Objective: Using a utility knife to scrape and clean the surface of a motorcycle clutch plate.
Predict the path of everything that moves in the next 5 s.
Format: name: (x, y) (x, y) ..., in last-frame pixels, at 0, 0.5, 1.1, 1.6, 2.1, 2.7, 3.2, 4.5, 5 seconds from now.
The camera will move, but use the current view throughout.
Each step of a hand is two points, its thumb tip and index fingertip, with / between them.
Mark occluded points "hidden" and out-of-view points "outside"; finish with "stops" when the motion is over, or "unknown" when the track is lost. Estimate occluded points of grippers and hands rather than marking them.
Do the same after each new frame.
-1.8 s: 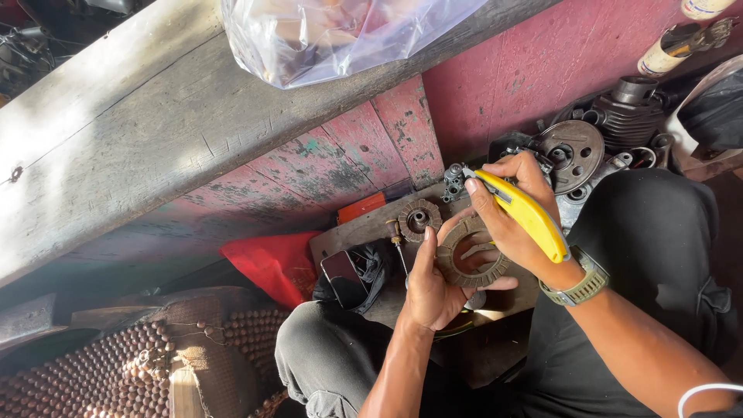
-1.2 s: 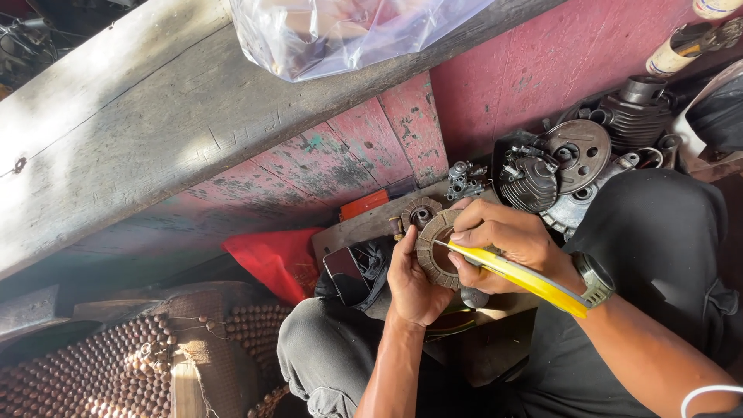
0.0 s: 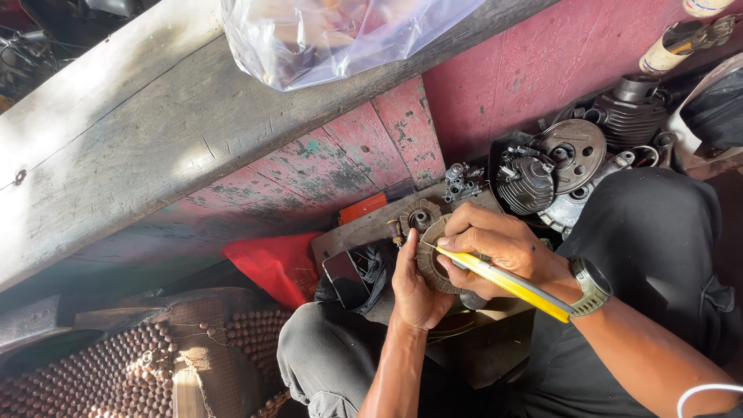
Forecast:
yellow utility knife: (505, 280) (508, 282) (508, 281) (510, 281) (516, 281) (513, 284) (527, 284) (557, 265) (509, 285)
left hand: (405, 234)/(449, 222) (410, 237)/(459, 231) (407, 234)/(464, 232) (406, 234)/(468, 233) (407, 233)/(468, 232) (399, 227)/(468, 232) (412, 232)/(471, 233) (394, 213)/(473, 217) (404, 226)/(462, 202)
right hand: (443, 259)/(446, 257) (446, 260)/(451, 256) (446, 258)/(455, 252) (448, 257)/(460, 254) (451, 261)/(457, 257) (448, 258)/(463, 258) (461, 256)/(473, 251) (485, 236)/(493, 219) (454, 248)/(461, 241)

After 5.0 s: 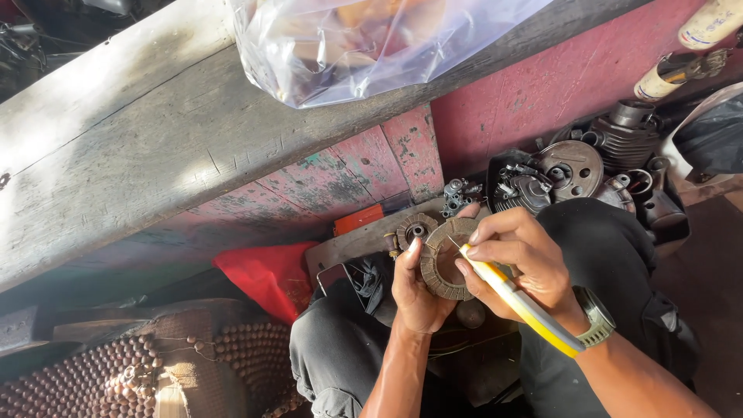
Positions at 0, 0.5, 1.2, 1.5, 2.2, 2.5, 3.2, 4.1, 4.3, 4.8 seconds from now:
yellow utility knife: (519, 302) (520, 285) (541, 257) (541, 262) (512, 295) (504, 302) (503, 305) (514, 301) (515, 303) (520, 303)
ring-shaped brown clutch plate: (457, 259) (453, 256) (475, 259) (471, 261) (451, 260) (449, 261) (448, 266) (458, 267) stops
left hand: (412, 239)/(471, 217) (409, 234)/(462, 210) (439, 236)/(467, 216) (414, 235)/(477, 224) (405, 234)/(457, 217) (403, 236)/(454, 221) (402, 224)/(468, 228) (426, 228)/(482, 230) (415, 227)/(474, 225) (420, 232)/(472, 236)
right hand: (463, 263)/(471, 256) (470, 252)/(471, 237) (479, 231)/(493, 211) (474, 236)/(487, 219) (450, 262)/(463, 250) (447, 270)/(453, 262) (447, 275)/(453, 267) (449, 272)/(456, 262) (448, 275)/(454, 267) (450, 278)/(457, 272)

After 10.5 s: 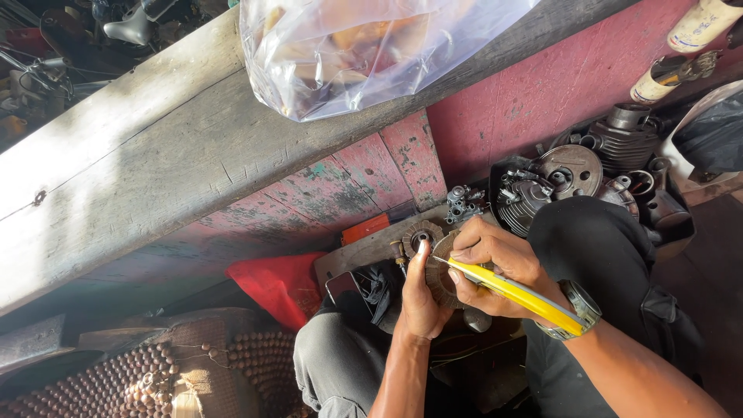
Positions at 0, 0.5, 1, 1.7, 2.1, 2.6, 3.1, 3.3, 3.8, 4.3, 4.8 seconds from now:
left hand: (416, 242)/(465, 243) (412, 238)/(464, 239) (419, 236)/(473, 240) (423, 235)/(476, 241) (417, 236)/(471, 241) (425, 246)/(470, 238) (424, 246)/(469, 238) (425, 247)/(470, 240) (424, 245)/(473, 233) (424, 245)/(475, 223) (423, 244)/(469, 227)
right hand: (449, 271)/(454, 267) (446, 273)/(455, 269) (451, 275)/(458, 272) (449, 276)/(459, 269) (449, 278)/(457, 274) (459, 275)/(475, 272) stops

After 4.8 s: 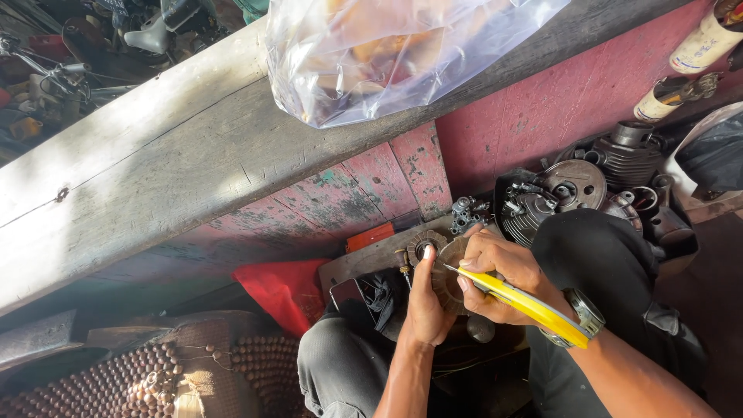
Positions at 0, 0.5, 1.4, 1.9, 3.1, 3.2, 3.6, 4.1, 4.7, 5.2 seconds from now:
yellow utility knife: (525, 303) (526, 302) (526, 304) (522, 301) (525, 303) (521, 300) (518, 296) (537, 280) (513, 300) (506, 300)
left hand: (429, 248)/(475, 233) (432, 251)/(477, 246) (434, 250)/(481, 230) (433, 249)/(481, 229) (423, 236)/(485, 241) (423, 240)/(479, 242) (428, 244)/(475, 225) (443, 253)/(460, 224) (401, 233)/(464, 229) (404, 228)/(466, 231)
right hand: (460, 278)/(476, 275) (462, 278)/(475, 273) (463, 281)/(477, 274) (465, 282)/(478, 272) (456, 287)/(467, 274) (455, 282)/(465, 273) (457, 278)/(464, 268) (475, 253)/(484, 243) (452, 269)/(458, 264) (450, 268)/(451, 261)

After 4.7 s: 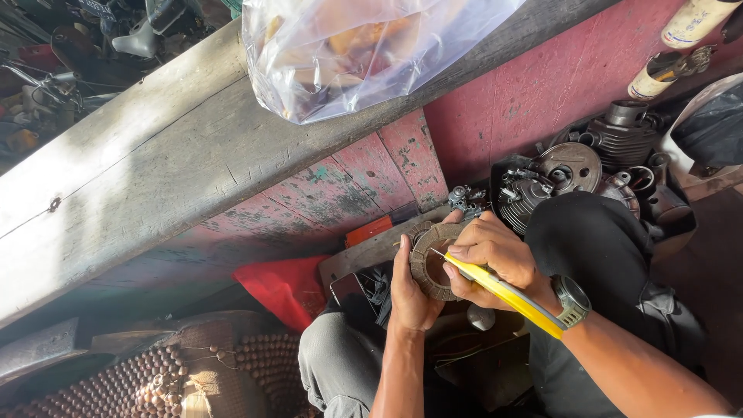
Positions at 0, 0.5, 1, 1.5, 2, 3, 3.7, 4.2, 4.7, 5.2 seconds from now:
yellow utility knife: (505, 293) (498, 293) (498, 301) (491, 294) (495, 304) (491, 302) (492, 299) (496, 303) (491, 299) (503, 304)
left hand: (392, 229)/(456, 223) (394, 224)/(457, 224) (402, 228)/(462, 228) (414, 237)/(453, 240) (409, 237)/(451, 237) (411, 236)/(450, 238) (413, 239)/(453, 245) (415, 226)/(450, 239) (417, 230)/(449, 246) (406, 229)/(464, 231)

